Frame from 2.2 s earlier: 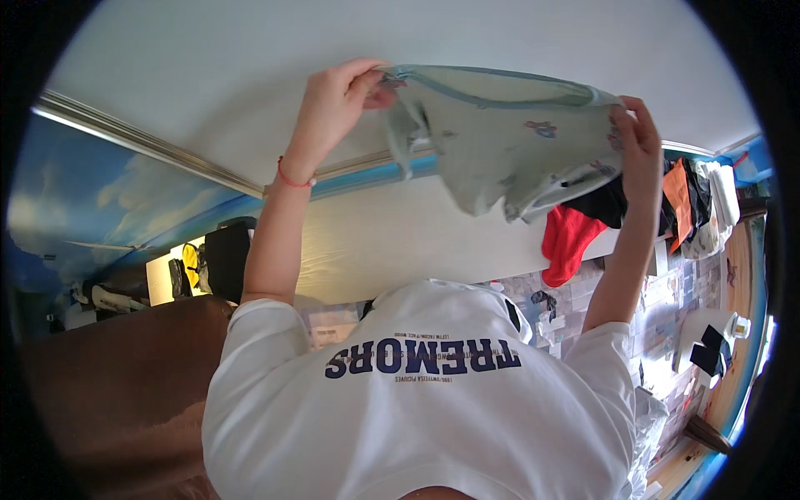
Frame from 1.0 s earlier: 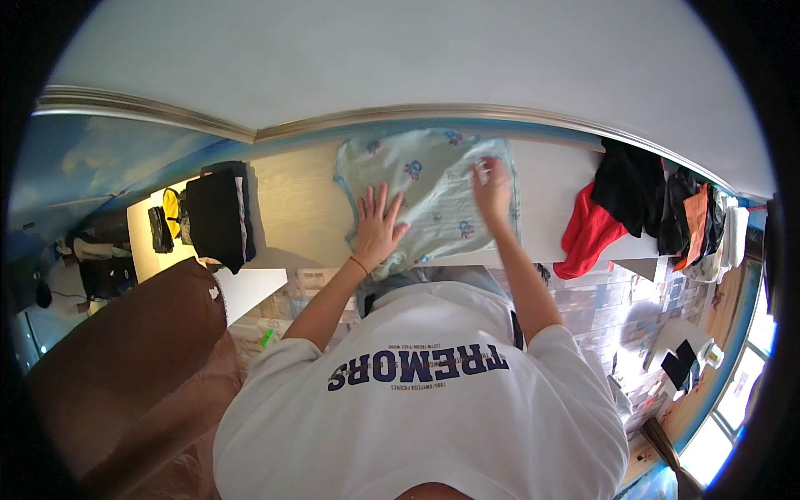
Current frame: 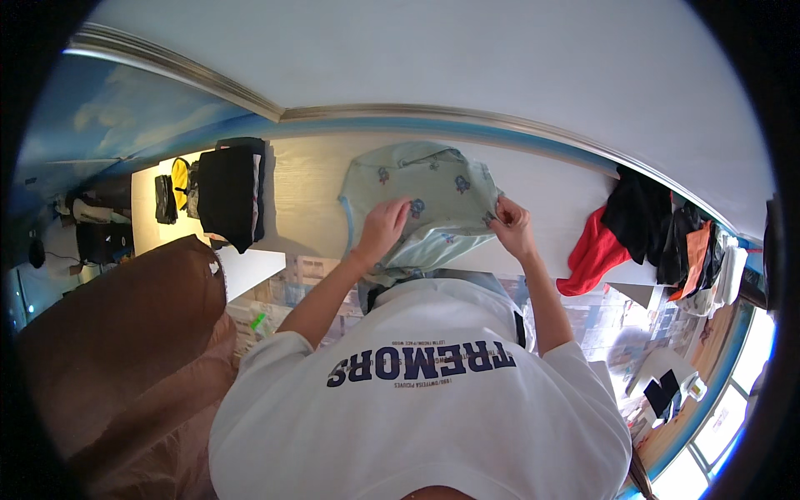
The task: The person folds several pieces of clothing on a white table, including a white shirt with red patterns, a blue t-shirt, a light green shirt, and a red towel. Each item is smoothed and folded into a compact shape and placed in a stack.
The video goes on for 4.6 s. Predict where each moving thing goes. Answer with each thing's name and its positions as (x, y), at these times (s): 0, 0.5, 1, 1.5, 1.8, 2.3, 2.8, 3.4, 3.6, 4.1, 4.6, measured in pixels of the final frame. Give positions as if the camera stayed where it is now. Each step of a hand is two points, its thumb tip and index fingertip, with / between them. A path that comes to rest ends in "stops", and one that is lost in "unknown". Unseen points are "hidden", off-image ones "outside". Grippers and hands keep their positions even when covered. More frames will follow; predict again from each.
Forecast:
light green patterned shirt: (425, 206) (422, 217) (422, 208) (433, 202) (440, 206) (435, 205) (437, 207) (436, 206) (439, 211) (443, 235) (441, 237)
left hand: (407, 214)/(407, 198) (438, 144)/(439, 124) (397, 188)/(397, 161) (409, 225)/(406, 196) unknown
right hand: (491, 222)/(504, 220) (493, 239)/(503, 244) (486, 190)/(491, 187) (505, 223)/(516, 225) (522, 257)/(532, 254) (481, 192)/(488, 167) (530, 255)/(534, 254) (493, 275)/(490, 269) (501, 283)/(498, 280) (511, 301)/(504, 300) (526, 280)/(516, 281)

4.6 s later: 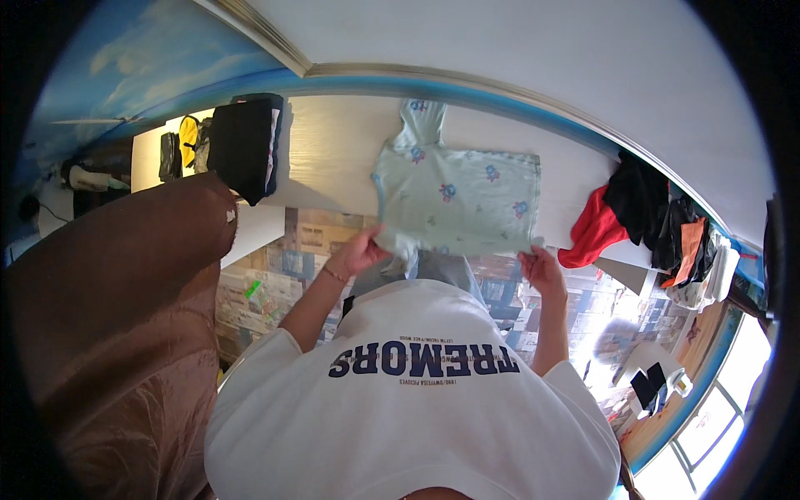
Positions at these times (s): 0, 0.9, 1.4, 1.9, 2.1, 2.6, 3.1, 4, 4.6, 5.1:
light green patterned shirt: (456, 200) (457, 176) (450, 174) (466, 170) (464, 168) (462, 168) (442, 171) (443, 178) stops
left hand: (380, 224)/(393, 227) (396, 196)/(391, 190) (398, 159)/(382, 137) (402, 148)/(402, 140) (411, 158)/(410, 143) (415, 186)/(412, 174) (394, 151)/(397, 152) (384, 159)/(386, 175) (391, 161)/(384, 177) (382, 142)/(387, 146)
right hand: (535, 246)/(526, 247) (415, 220)/(423, 222) (477, 164)/(478, 156) (511, 135)/(502, 130) (529, 143)/(519, 138) (551, 118)/(540, 109) (451, 91)/(446, 90) (457, 147)/(464, 147) (518, 170)/(531, 172) (527, 157)/(535, 160)

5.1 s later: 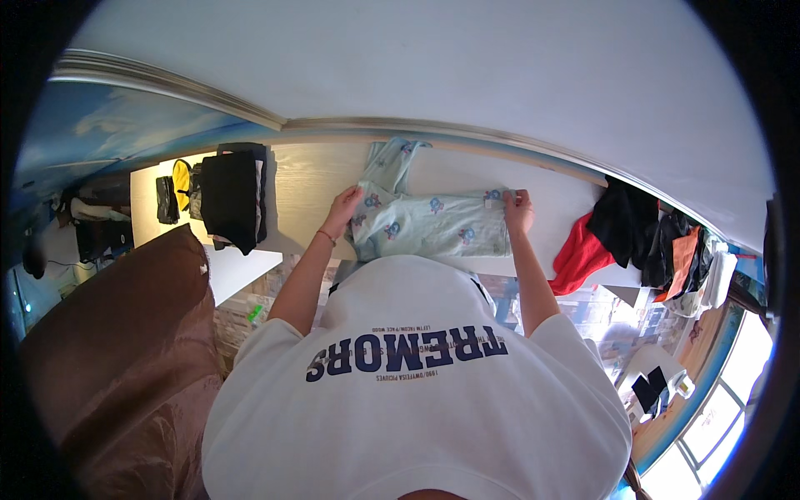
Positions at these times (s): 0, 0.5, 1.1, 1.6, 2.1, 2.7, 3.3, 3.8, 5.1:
light green patterned shirt: (428, 220) (427, 221) (425, 237) (412, 235) (415, 228) (416, 234) (414, 225) stops
left hand: (362, 190)/(367, 191) (362, 209)/(349, 199) (371, 233)/(361, 219) (360, 224)/(352, 214) (382, 247)/(385, 222) (349, 198)/(384, 201) (365, 202)/(379, 201) (360, 205)/(374, 206) (350, 194)/(381, 203)
right hand: (504, 192)/(513, 194) (502, 238)/(514, 243) (457, 214)/(465, 217) (414, 136)/(417, 139) (413, 132)/(412, 128) (397, 223)/(386, 218) (480, 244)/(476, 246) (455, 227)/(463, 220) (392, 167)/(399, 156)

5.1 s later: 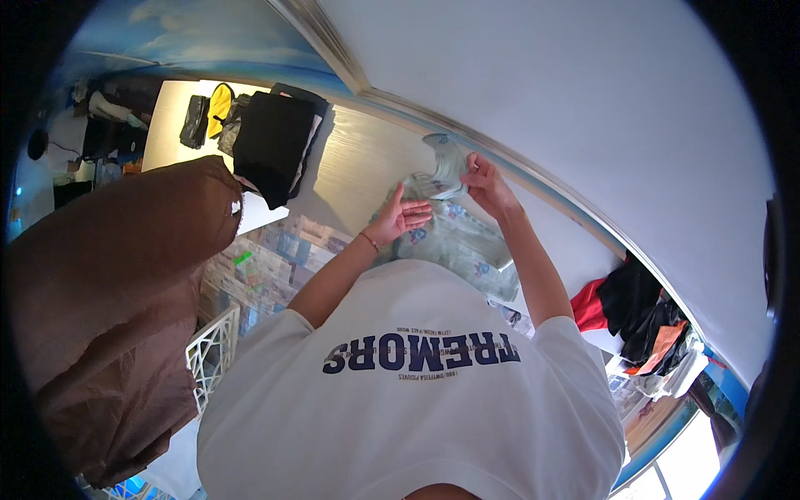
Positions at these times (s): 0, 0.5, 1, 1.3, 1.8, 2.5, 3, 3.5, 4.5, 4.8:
light green patterned shirt: (452, 237) (453, 240) (459, 244) (458, 240) (460, 241) (460, 236) (458, 232) (454, 235) (470, 236) (484, 246)
left hand: (402, 185)/(427, 204) (410, 195)/(418, 198) (405, 201)/(412, 209) (405, 203)/(410, 211) (407, 209)/(410, 225) (429, 188)/(427, 174) (403, 192)/(392, 181) (401, 196)/(398, 193) (438, 210)/(441, 210) (457, 238)/(473, 227)
right hand: (462, 179)/(473, 171) (510, 286)/(501, 290) (513, 257)/(518, 252) (495, 262)/(505, 251) (523, 261)/(535, 264) (529, 245)/(522, 236) (503, 251)/(498, 247) (442, 230)/(452, 218) (492, 249)/(500, 239) (516, 261)/(532, 256)

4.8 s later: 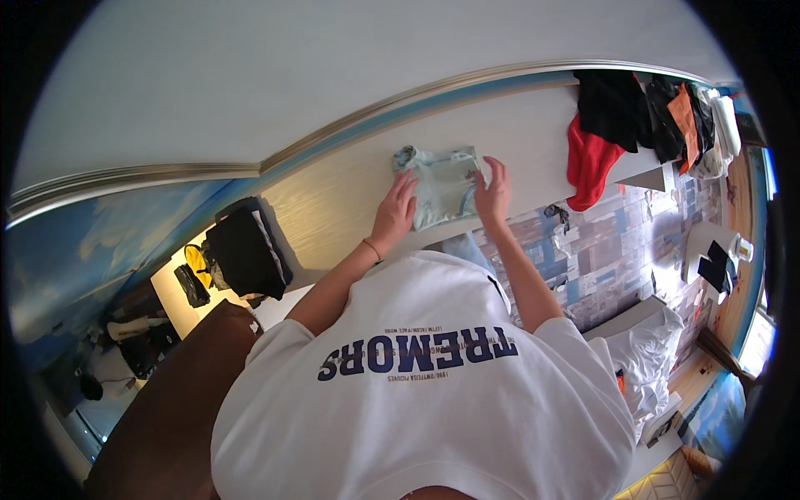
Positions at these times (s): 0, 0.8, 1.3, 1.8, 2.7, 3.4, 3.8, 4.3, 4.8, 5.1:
light green patterned shirt: (441, 186) (437, 184) (437, 184) (447, 191) (230, 247) (250, 256) (250, 251) (236, 261) stops
red towel: (589, 162) (589, 162) (589, 162) (589, 162) (589, 162) (589, 162) (589, 162) (589, 162) (586, 161) (548, 147)
left hand: (416, 201)/(418, 181) (399, 172)/(396, 167) (376, 149)/(371, 149) (413, 183)/(409, 181) (207, 280)/(205, 263) (231, 296)/(218, 299) (256, 253)/(233, 245) (245, 225)/(218, 230) (381, 170)/(362, 147) (423, 161)/(420, 156)
right hand: (479, 173)/(488, 157) (449, 186)/(447, 162) (453, 188)/(448, 165) (456, 229)/(457, 237) (245, 249)/(248, 230) (270, 283)/(274, 272) (304, 261)/(313, 261) (428, 194)/(428, 197) (597, 156)/(615, 169) (558, 141)/(548, 138)

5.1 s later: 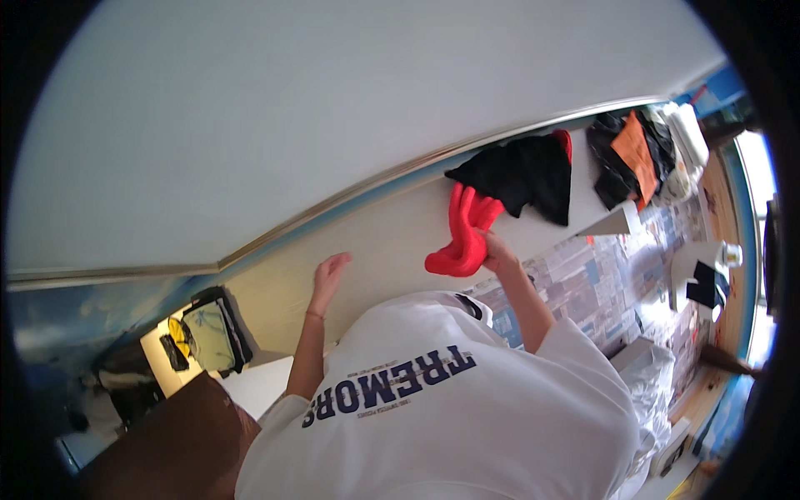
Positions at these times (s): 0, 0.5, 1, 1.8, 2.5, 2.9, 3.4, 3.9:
red towel: (466, 231) (404, 257) (348, 286) (314, 296) (242, 287) (233, 294) (221, 298) (223, 306)
black garment: (525, 175) (420, 198) (478, 229) (306, 366) stops
left hand: (342, 260)/(344, 254) (388, 246)/(396, 234) (290, 297)/(301, 277) (279, 314)/(295, 285) (183, 329)/(196, 315) (164, 324)/(174, 304) (165, 340)/(167, 317) (171, 353)/(164, 321)
right hand: (470, 225)/(464, 222) (433, 230)/(438, 208) (531, 236)/(535, 224) (352, 259)/(335, 257) (268, 225)/(271, 207) (294, 208)/(281, 196) (294, 223)/(282, 200) (296, 262)/(292, 197)

